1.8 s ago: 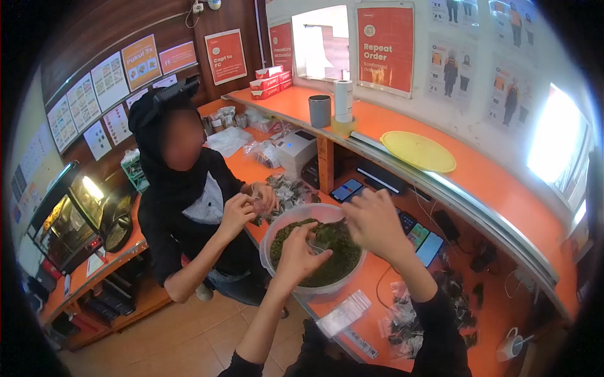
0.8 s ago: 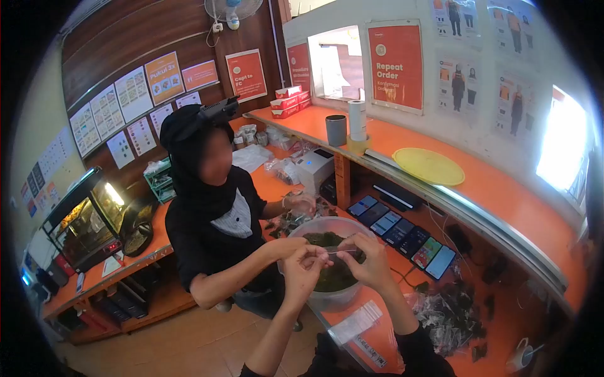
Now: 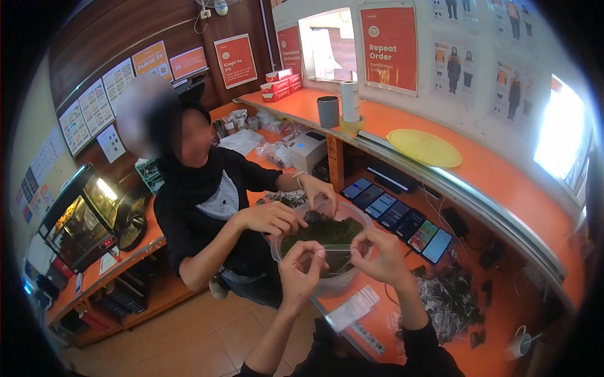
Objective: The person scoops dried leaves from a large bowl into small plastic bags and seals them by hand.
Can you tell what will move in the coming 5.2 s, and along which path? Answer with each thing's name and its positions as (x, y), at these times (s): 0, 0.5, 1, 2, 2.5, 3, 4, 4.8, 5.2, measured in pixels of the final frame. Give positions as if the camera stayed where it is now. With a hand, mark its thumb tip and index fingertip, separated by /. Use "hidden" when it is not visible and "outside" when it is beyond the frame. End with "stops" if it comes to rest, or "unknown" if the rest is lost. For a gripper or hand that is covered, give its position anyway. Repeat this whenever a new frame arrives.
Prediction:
black plastic spoon: hidden (350, 248) (350, 248) (350, 248) (350, 248) (350, 248) hidden (326, 223) hidden
small clear zip bag: (337, 259) (411, 280) hidden hidden hidden hidden hidden hidden hidden
small clear zip bag: hidden hidden hidden (373, 292) (372, 292) (353, 276) (300, 237) (319, 236) (308, 236)
left hand: (324, 253)/(324, 250) (330, 259)/(331, 256) (346, 296)/(346, 296) (373, 303)/(368, 303) (368, 303)/(363, 279) (361, 280)/(354, 250) (310, 238)/(297, 222) (329, 243)/(315, 224) (321, 241)/(301, 223)
right hand: (354, 254)/(357, 247) (410, 271)/(416, 263) (378, 293)/(375, 292) (376, 308)/(378, 305) (382, 290)/(381, 285) (366, 266)/(366, 263) (343, 243)/(344, 241) (346, 218)/(338, 211) (347, 258)/(345, 249)

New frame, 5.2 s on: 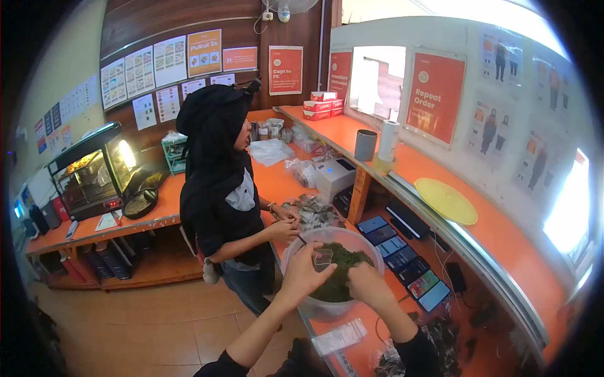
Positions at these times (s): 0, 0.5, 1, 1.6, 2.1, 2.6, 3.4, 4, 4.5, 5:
small clear zip bag: (323, 258) (329, 271) (323, 283) (358, 309) hidden hidden hidden hidden hidden hidden
left hand: (334, 266)/(319, 245) (319, 264)/(317, 257) (321, 278)/(320, 275) (352, 303)/(352, 298) (358, 324)/(362, 322) (339, 334)/(342, 331) (331, 353)/(334, 343) stops
right hand: (352, 288)/(352, 279) (338, 265)/(340, 260) (329, 275)/(332, 272) (390, 310)/(393, 306) (378, 332)/(381, 325) (363, 334)/(365, 335) (363, 328)/(363, 328) (355, 335)/(360, 332) (369, 325)/(369, 324) (374, 322)/(373, 321)

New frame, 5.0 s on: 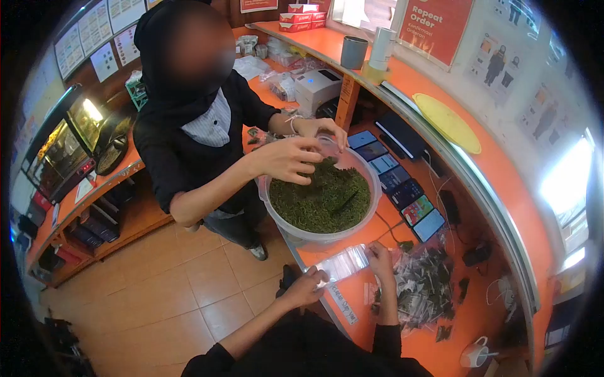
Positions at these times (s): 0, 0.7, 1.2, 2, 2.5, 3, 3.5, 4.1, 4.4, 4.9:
black plastic spoon: (345, 203) (345, 203) (345, 203) (345, 203) (345, 203) (345, 203) (345, 203) (332, 192) (320, 202) (345, 171)
small clear zip bag: hidden hidden (377, 261) (372, 276) (372, 272) (372, 268) (363, 271) (302, 272) (250, 216) (298, 174)
left hand: (324, 289)/(326, 279) (352, 274)/(356, 255) (366, 258)/(367, 245) (365, 278)/(358, 279) (371, 274)/(363, 277) (371, 288)/(369, 255) (359, 284)/(359, 258) (308, 278)/(305, 276) (253, 231)/(249, 225) (305, 189)/(295, 159)
right hand: (367, 252)/(367, 250) (367, 255)/(366, 255) (383, 257)/(386, 258) (377, 271)/(378, 271) (370, 274)/(376, 279) (374, 270)/(374, 267) (369, 268)/(372, 267) (351, 186)/(348, 182) (325, 197)/(323, 197) (363, 166)/(361, 166)

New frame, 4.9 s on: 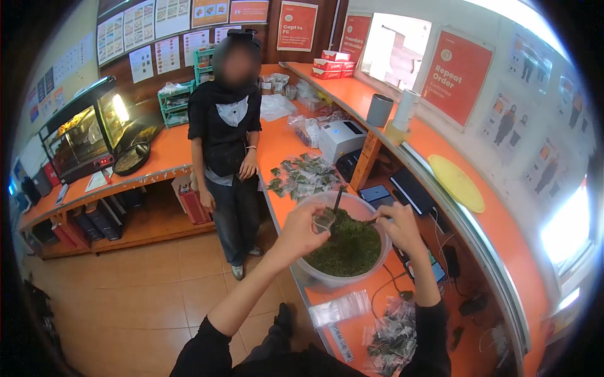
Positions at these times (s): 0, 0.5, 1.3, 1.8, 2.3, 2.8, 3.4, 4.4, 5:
black plastic spoon: (363, 223) (359, 228) hidden hidden (358, 252) (358, 252) (358, 252) (358, 252) (352, 252)
small clear zip bag: (323, 221) (329, 227) (342, 242) (348, 253) (430, 293) hidden hidden hidden hidden
small clear zip bag: hidden hidden hidden hidden hidden (366, 306) (379, 311) (373, 305) (331, 309)
left hand: (328, 235)/(322, 208) (332, 238)/(329, 215) (333, 236)/(331, 233) (345, 245)/(343, 242) (368, 282)/(369, 273) (341, 325)/(339, 322) (383, 302)/(382, 300) (362, 323)/(367, 293) (342, 315)/(342, 289)
right hand: (379, 221)/(377, 220) (379, 243)/(377, 237) (351, 240)/(355, 236) (350, 246)/(356, 243) (441, 290)/(446, 288) (371, 303)/(374, 303) (379, 316)/(380, 315) (397, 304)/(395, 299) (364, 250)/(357, 245)

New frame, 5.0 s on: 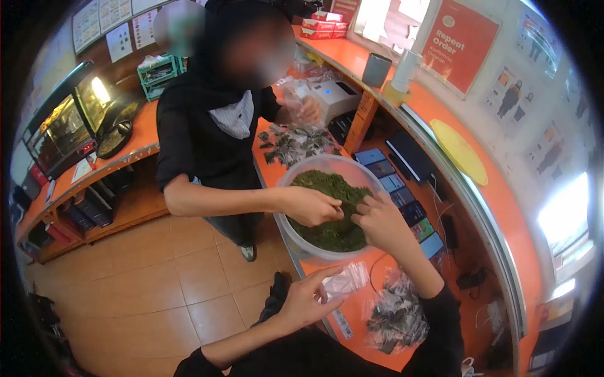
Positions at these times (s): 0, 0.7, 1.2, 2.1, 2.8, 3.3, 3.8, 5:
black plastic spoon: (351, 224) (362, 208) (370, 195) hidden hidden (360, 222) stops
small clear zip bag: (330, 289) (321, 239) (337, 214) (348, 212) (348, 234) (372, 258) (419, 279) hidden
left hand: (342, 296)/(341, 267) (333, 253)/(325, 206) (342, 222)/(334, 194) (348, 211)/(336, 194) (343, 229)/(342, 223) (362, 246)/(362, 240) (350, 301)/(356, 286) (357, 286)/(356, 267)
right hand: (365, 221)/(356, 215) (359, 210)/(359, 211) (391, 194)/(390, 188) (348, 212)/(353, 200) (356, 226)/(361, 224) (410, 265)/(415, 262) (428, 285)/(433, 282) (381, 270)/(382, 268)

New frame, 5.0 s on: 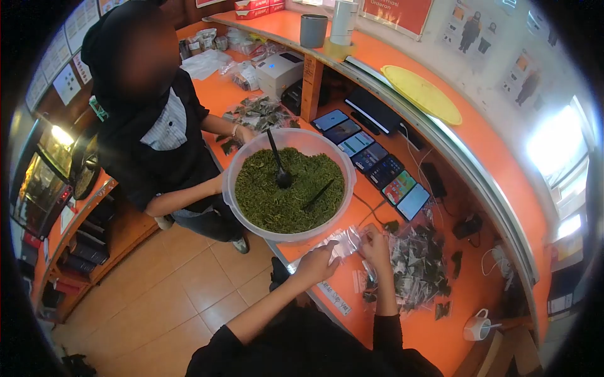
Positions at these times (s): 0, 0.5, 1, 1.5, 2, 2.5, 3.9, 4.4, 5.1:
small clear zip bag: (347, 241) (360, 243) (359, 249) (365, 253) (337, 264) (279, 279) (282, 185) (287, 195) (321, 209)
left hand: (339, 259)/(335, 240) (359, 231)/(356, 229) (358, 244)/(354, 246) (362, 267)/(358, 233) (344, 269)/(340, 247) (292, 285)/(278, 253) (300, 191)/(274, 159) (273, 190)/(271, 189) (304, 193)/(304, 190)
right hand: (364, 237)/(364, 234) (363, 245)/(364, 242) (362, 244)/(364, 241) (384, 243)/(385, 239) (343, 205)/(349, 196) (298, 191)/(293, 187) (299, 195)/(296, 171) (299, 188)/(303, 187) (338, 197)/(344, 196)

